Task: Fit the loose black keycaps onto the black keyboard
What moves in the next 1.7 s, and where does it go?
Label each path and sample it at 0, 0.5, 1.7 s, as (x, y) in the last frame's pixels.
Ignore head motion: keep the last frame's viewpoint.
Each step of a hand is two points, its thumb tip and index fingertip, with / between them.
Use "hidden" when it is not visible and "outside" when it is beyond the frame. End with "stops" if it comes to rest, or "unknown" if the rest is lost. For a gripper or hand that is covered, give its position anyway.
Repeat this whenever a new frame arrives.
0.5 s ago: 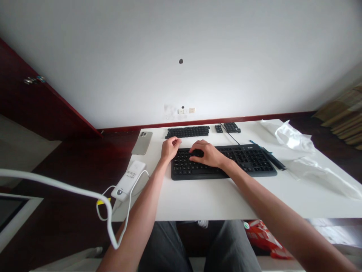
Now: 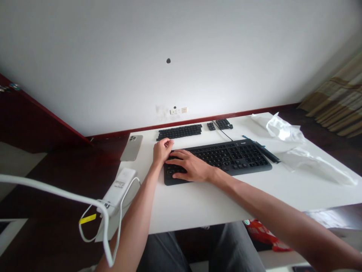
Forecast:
right hand: (174, 177)/(166, 164) (169, 173)/(163, 164) (184, 163)/(166, 179)

